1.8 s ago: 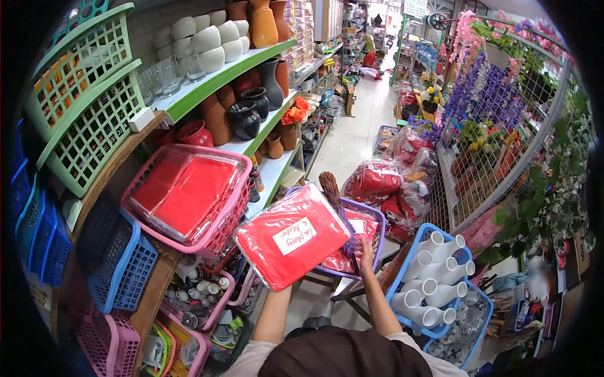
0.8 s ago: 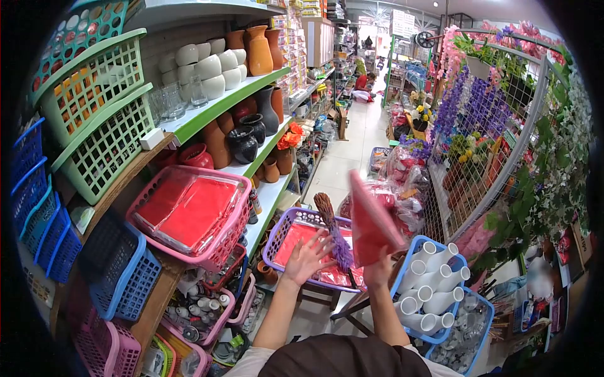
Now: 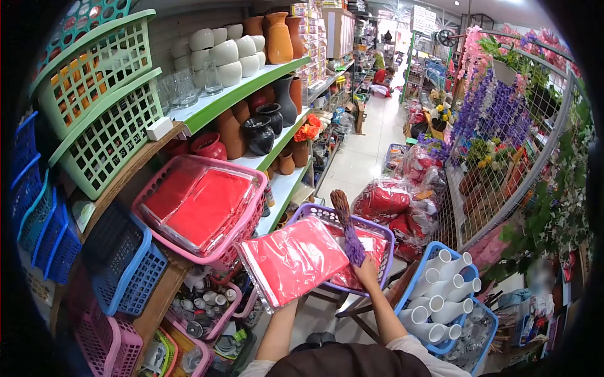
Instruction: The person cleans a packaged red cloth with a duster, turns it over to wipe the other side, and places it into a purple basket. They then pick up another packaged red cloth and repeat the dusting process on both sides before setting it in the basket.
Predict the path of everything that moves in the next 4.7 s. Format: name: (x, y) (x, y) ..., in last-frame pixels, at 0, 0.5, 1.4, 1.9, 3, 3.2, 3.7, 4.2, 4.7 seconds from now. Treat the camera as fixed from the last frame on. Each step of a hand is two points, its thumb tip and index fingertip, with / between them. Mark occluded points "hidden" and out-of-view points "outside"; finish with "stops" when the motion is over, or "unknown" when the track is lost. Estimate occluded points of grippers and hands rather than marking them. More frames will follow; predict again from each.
purple and brown duster: (349, 234) (364, 226) (303, 285) (304, 279) (321, 262) (322, 255) (307, 272) (349, 226) (350, 234)
right hand: (355, 264)/(365, 255) (370, 264)/(373, 264) (368, 297)/(369, 292) (363, 295)/(367, 291) (367, 288)/(371, 286) (366, 287)/(371, 283) (362, 291)/(366, 287) (355, 265)/(356, 265) (358, 266)/(363, 267)

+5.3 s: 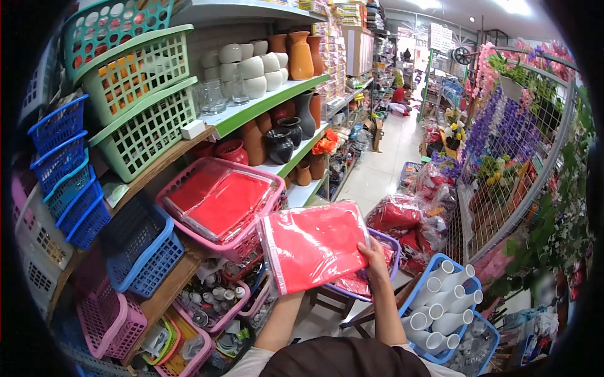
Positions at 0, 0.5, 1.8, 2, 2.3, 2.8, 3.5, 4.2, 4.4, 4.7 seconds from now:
purple and brown duster: (343, 234) (316, 226) (316, 226) (316, 226) (316, 226) (316, 226) (316, 226) (316, 226) (316, 226) (365, 192)
packaged red cloth: (314, 246) (281, 239) (209, 194) (207, 194) (201, 189) (194, 186) stops
packaged red and white cloth: (359, 278) (359, 278) (359, 278) (359, 278) (359, 278) (359, 278) (359, 278) (359, 278) (359, 278) (366, 257)
right hand: (359, 243)/(358, 233) (324, 237)/(325, 226) (245, 184)/(242, 177) (247, 198)/(245, 195) (233, 195)/(229, 188) (230, 208)/(224, 193) (265, 253)/(261, 235) (362, 284)/(372, 272) (366, 284)/(372, 273) (365, 279)/(371, 276)

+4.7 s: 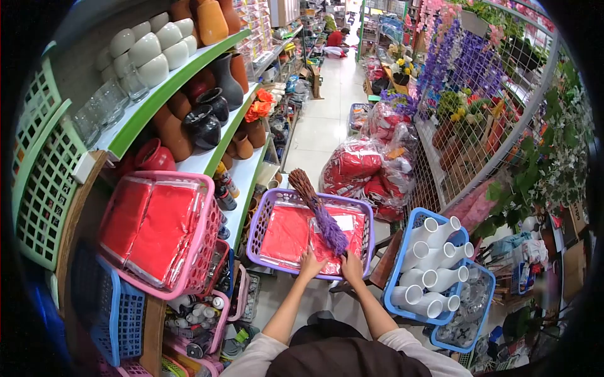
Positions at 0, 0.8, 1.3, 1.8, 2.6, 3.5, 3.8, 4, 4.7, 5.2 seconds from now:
purple and brown duster: (322, 215) (325, 205) (326, 142) (348, 165) (309, 219) (302, 229) (307, 232) (275, 294) (300, 253) (279, 298)
packaged red and white cloth: (337, 238) (334, 241) (297, 230) (272, 236) (266, 228) (254, 233) (252, 232) (259, 226) (251, 235) (248, 245)
left hand: (327, 260)/(308, 246) (317, 259)/(310, 235) (269, 265)/(261, 226) (251, 256)/(263, 237) (251, 242)/(260, 222) (238, 254)/(230, 251) (238, 252)/(227, 250) (237, 252)/(224, 249) (250, 252)/(230, 248) (249, 263)/(228, 257)
right hand: (342, 256)/(348, 251) (340, 249)/(343, 246) (332, 210)/(337, 213) (316, 224)/(327, 225) (356, 260)/(362, 256) (355, 262)/(360, 259) (354, 262)/(359, 259) (352, 272)/(357, 269) (350, 265)/(353, 264) (349, 269)/(353, 267)

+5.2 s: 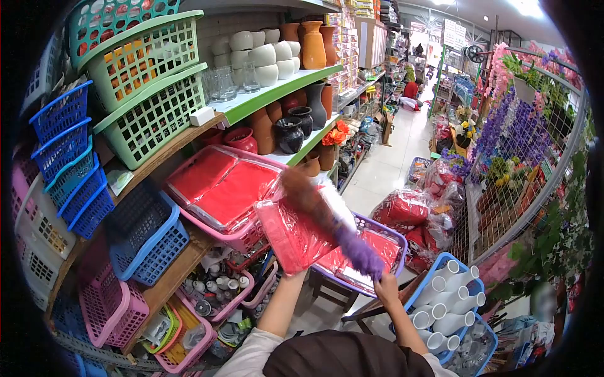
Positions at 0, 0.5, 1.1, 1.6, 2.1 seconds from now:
purple and brown duster: (338, 231) (309, 233) (342, 215) (341, 204) (341, 204)
packaged red and white cloth: (304, 229) (306, 234) (303, 249) (308, 247) (336, 245)
left hand: (299, 242)/(287, 229) (293, 252)/(280, 241) (282, 260)/(283, 247) (285, 254)/(299, 241) (306, 245)/(327, 239)
right hand: (375, 275)/(379, 276) (360, 288)/(365, 288) (354, 266)/(358, 270) (358, 253)/(352, 255) (377, 245)/(359, 239)

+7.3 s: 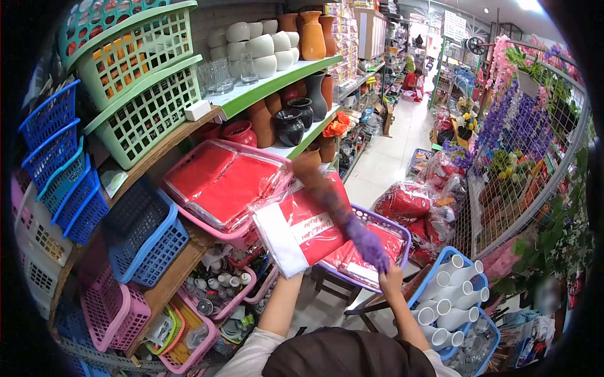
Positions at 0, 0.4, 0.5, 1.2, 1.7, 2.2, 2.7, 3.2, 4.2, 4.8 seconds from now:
purple and brown duster: (346, 221) (314, 252) (330, 231) (345, 226) (331, 196) (331, 196) (331, 196) (331, 196) (331, 196) (344, 219)
packaged red and white cloth: hidden hidden (298, 232) (300, 251) (311, 245) (309, 229) (255, 199) (228, 192) (235, 192) (235, 192)
right hand: (377, 272)/(379, 265) (366, 279)/(368, 268) (367, 273)/(369, 265) (359, 258)/(363, 257) (367, 235)/(354, 237) (352, 223)/(351, 212) (293, 188)/(292, 181) (254, 168)/(258, 158) (269, 207)/(264, 197) (339, 243)/(346, 226)

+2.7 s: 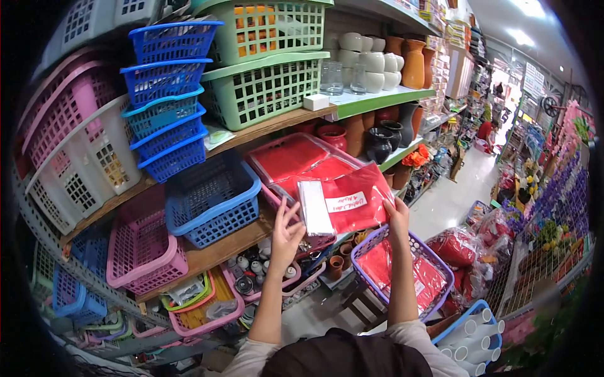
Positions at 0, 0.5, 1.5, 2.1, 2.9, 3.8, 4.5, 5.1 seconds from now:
purple and brown duster: (401, 221) (401, 221) (401, 221) (405, 246) (434, 273) (432, 276) (455, 231) (459, 204)
packaged red and white cloth: (345, 201) (317, 187) (322, 188) stops
packaged red and white cloth: (425, 283) (425, 283) (425, 283) (425, 283) (425, 283) (424, 282) (415, 269) (399, 270)
left hand: (305, 227)/(287, 200) (301, 211)/(299, 206) (328, 224)/(326, 217) (383, 252)/(386, 240) (397, 297)/(392, 286) (396, 293)/(397, 288) (376, 269)/(373, 260) (357, 263)/(362, 255)
right hand: (383, 201)/(382, 195) (348, 173)/(353, 165) (356, 211)/(355, 201) (395, 266)/(407, 252) (423, 308)/(425, 314) (420, 315)/(422, 319) (438, 287)/(436, 290) (431, 272)/(430, 267)

